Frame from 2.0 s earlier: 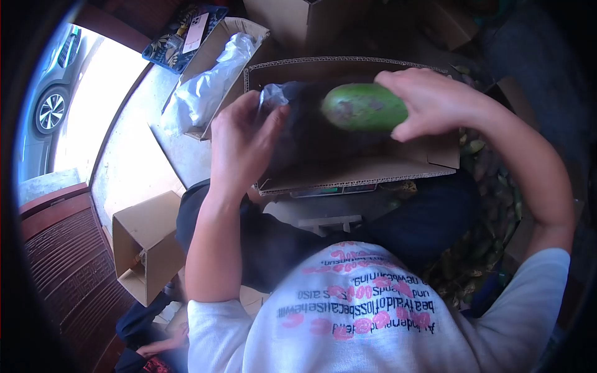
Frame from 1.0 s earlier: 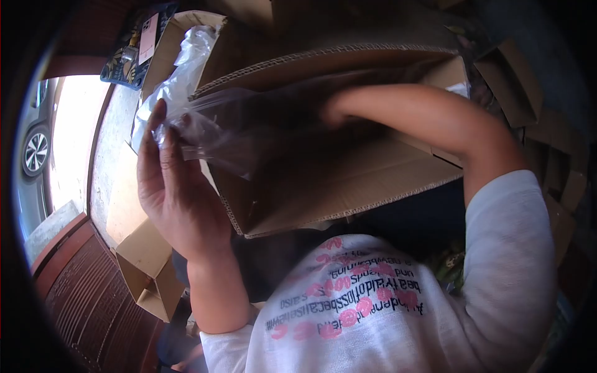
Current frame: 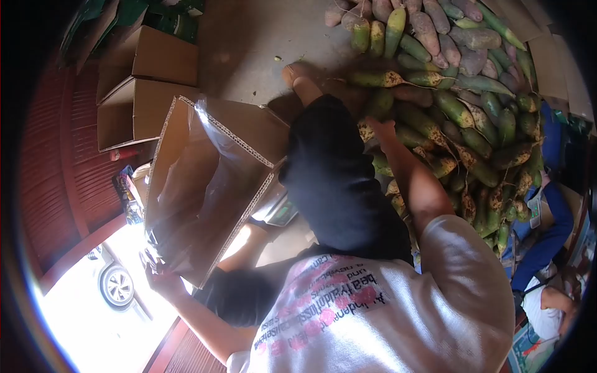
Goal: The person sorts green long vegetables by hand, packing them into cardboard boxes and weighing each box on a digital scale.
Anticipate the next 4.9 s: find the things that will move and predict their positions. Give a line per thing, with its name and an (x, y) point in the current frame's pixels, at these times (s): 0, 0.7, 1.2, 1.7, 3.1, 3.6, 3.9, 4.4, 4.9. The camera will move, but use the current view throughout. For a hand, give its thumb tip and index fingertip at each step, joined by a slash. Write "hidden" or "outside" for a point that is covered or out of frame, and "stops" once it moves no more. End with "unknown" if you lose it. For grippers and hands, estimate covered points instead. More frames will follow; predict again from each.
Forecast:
clear plastic liner bag: (191, 191) (188, 192) (189, 179) (192, 221) stops
green radish: (377, 109) (400, 103) (451, 75) (486, 112) (479, 168) (462, 150) (480, 171) (485, 187) (483, 163)
left hand: (148, 261)/(141, 254) (149, 263)/(145, 255) (153, 263)/(146, 253) (160, 266)/(122, 239) (465, 157)/(446, 122) (489, 161)/(446, 123) (494, 187)/(457, 126) (489, 212)/(485, 144) (438, 110)/(437, 87)
right hand: (367, 120)/(386, 123) (404, 113)/(398, 102) (475, 90)/(433, 68) (497, 172)/(467, 105) (496, 200)/(468, 161) (462, 192)/(473, 127) (493, 202)/(468, 152) (479, 225)/(495, 144) (499, 210)/(473, 152)

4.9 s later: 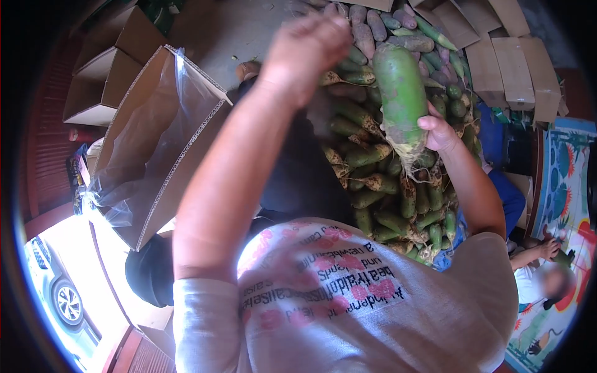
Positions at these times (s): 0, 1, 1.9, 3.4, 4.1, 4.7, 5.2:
open cardboard box: (154, 149) (154, 149) (168, 156) (168, 155) (161, 147) stops
clear plastic liner bag: (142, 154) (130, 188) (150, 183) (141, 173) (145, 158) stops
green radish: (401, 98) (123, 141) (164, 159) hidden hidden hidden hidden
muddy green radish: (314, 77) (314, 77) (314, 77) (314, 77) (339, 65) (383, 116) (407, 102)
left hand: (339, 17)/(344, 20) (144, 203)/(146, 202) (144, 209)/(147, 208) (108, 217)/(101, 210) (130, 90)/(132, 70) (376, 74)/(360, 77) (372, 72)/(355, 67)
right hand: (422, 122)/(392, 93) (132, 137)/(122, 119) (161, 148)/(152, 145) (326, 84)/(324, 65) (342, 76)/(336, 67) (399, 136)/(370, 111) (422, 108)/(390, 99)

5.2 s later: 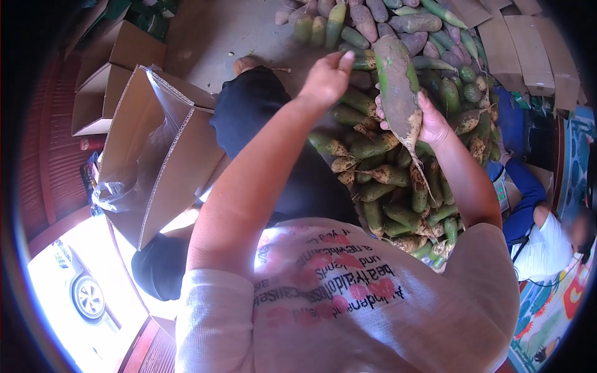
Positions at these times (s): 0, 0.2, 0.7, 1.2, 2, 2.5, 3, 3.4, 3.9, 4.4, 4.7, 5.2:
open cardboard box: (157, 154) (157, 154) (157, 154) (157, 154) (157, 154) (157, 154) (158, 165) (162, 163) (166, 165) (166, 167) (168, 166) (165, 174)
clear plastic liner bag: (142, 163) (142, 163) (142, 163) (142, 163) (142, 163) (137, 183) (138, 194) (142, 193) (144, 195) (146, 196) (148, 196) (144, 200)
muddy green radish: (398, 89) (386, 83) (388, 71) (393, 52) outside (107, 140) (157, 180) (178, 181) (177, 175) (170, 172) stops
left hand: (356, 57)/(341, 53) (387, 72)/(367, 54) (365, 64)/(370, 62) (359, 18)/(356, 26) (128, 97)/(122, 84) (145, 206)/(148, 210) (144, 217)/(147, 222) (142, 212)/(146, 215) (144, 212)/(150, 214) (146, 220)/(149, 220) (146, 216)/(149, 217) (140, 225)/(144, 219)
right hand: (416, 95)/(382, 86) (384, 106)/(380, 77) (371, 103)/(390, 66) (406, 76)/(419, 38) (443, 30)/outside (114, 116)/(103, 112) (165, 174)/(165, 165) (189, 181)/(175, 177) (191, 175)/(177, 168) (196, 139)/(189, 131) (199, 138)/(193, 130) (198, 143)/(194, 135)

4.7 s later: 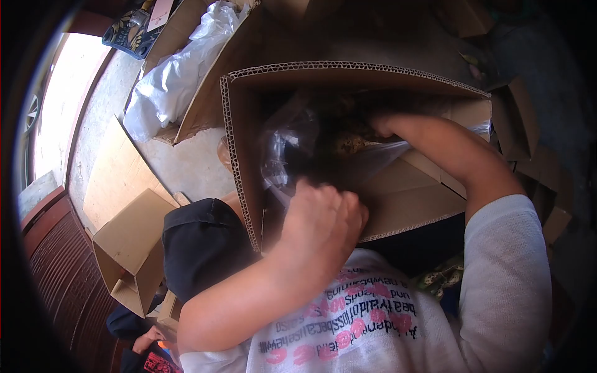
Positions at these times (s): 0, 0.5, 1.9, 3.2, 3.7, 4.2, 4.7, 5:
open cardboard box: (354, 151) (345, 155) (345, 159) (352, 133) (371, 132) stops
clear plastic liner bag: (294, 149) (289, 153) (423, 206) stops
left hand: (339, 223)/(336, 224) (336, 239)/(335, 225) (255, 88)/(242, 15) (276, 206)/(296, 209) (422, 253)/(470, 193) (420, 251)/(474, 197) (442, 247)/(488, 218) (457, 260)/(502, 236)
right hand: (361, 131)/(354, 109) (355, 134)/(349, 115) (334, 137)/(333, 130) (529, 211)/(531, 195) (434, 232)/(439, 226) (387, 212)/(404, 199) (419, 245)/(425, 231) (414, 248)/(421, 229)

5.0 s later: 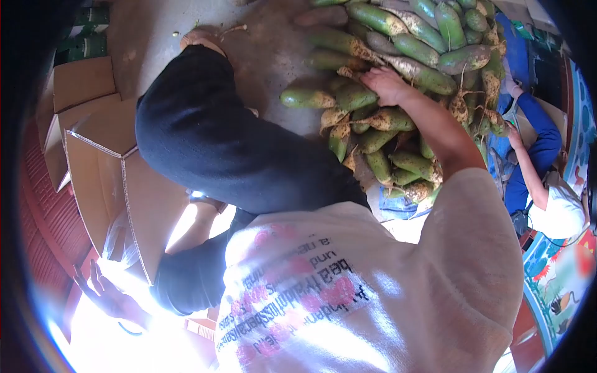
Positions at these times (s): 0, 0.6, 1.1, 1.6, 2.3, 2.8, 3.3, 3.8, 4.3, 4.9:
open cardboard box: (121, 191) (121, 191) (121, 191) (121, 191) (121, 191) (121, 191) (121, 191) (126, 203) (125, 212) (121, 218)
clear plastic liner bag: (121, 233) (121, 233) (121, 233) (121, 233) (121, 233) (121, 233) (119, 217) (130, 218) (129, 228) (128, 230)
green radish: (375, 18) (371, 15) (366, 7) (372, 34) outside hidden hidden (56, 255) (140, 172) (158, 155)
left hand: (96, 275)/(75, 270) (91, 260)/(70, 255) (65, 242)/(62, 228) outside (105, 17)/outside (97, 228)/(84, 214) (123, 228)/(113, 213) (145, 235)/(149, 226) (143, 244)/(150, 240) (140, 251)/(146, 249)
right hand: (382, 103)/(363, 76) (377, 30)/(384, 10) (366, 21)/(371, 3) (415, 37)/(344, 38) outside unknown

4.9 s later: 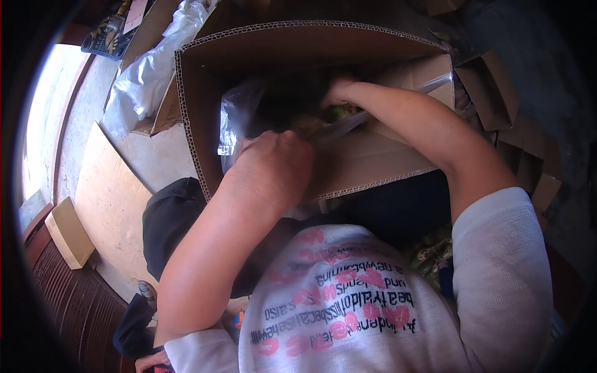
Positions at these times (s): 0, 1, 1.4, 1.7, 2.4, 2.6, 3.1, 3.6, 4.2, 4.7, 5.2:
open cardboard box: (315, 114) (315, 114) (315, 113) (316, 110) (317, 114) (315, 114) (317, 116) (313, 114) (333, 120) (321, 107) (332, 98)
clear plastic liner bag: (257, 112) (255, 114) (248, 120) (249, 118) (252, 121) (251, 120) (261, 127) (259, 121) (285, 117) (317, 115) (331, 104)
green radish: (298, 95) (282, 101) (283, 103) (322, 93) (323, 95) (312, 96) (315, 93) (318, 95) hidden hidden hidden
left hand: (284, 169)/(280, 173) (287, 173)/(283, 176) (278, 177)/(273, 180) (281, 174)/(278, 175) (284, 175)/(281, 176) (276, 177)/(275, 178) (282, 177)/(279, 178) (280, 176)/(278, 177) (286, 176)/(286, 168) (261, 173)/(261, 158) (271, 187)/(275, 170)
right hand: (322, 109)/(332, 86) (298, 103)/(283, 76) (272, 105)/(258, 77) (343, 103)/(326, 71) (351, 112)/(335, 81) (334, 111)/(316, 76) (332, 115)/(324, 78) (334, 115)/(338, 96) (337, 97)/(339, 93) (483, 205)/(482, 210) (405, 242)/(409, 243)

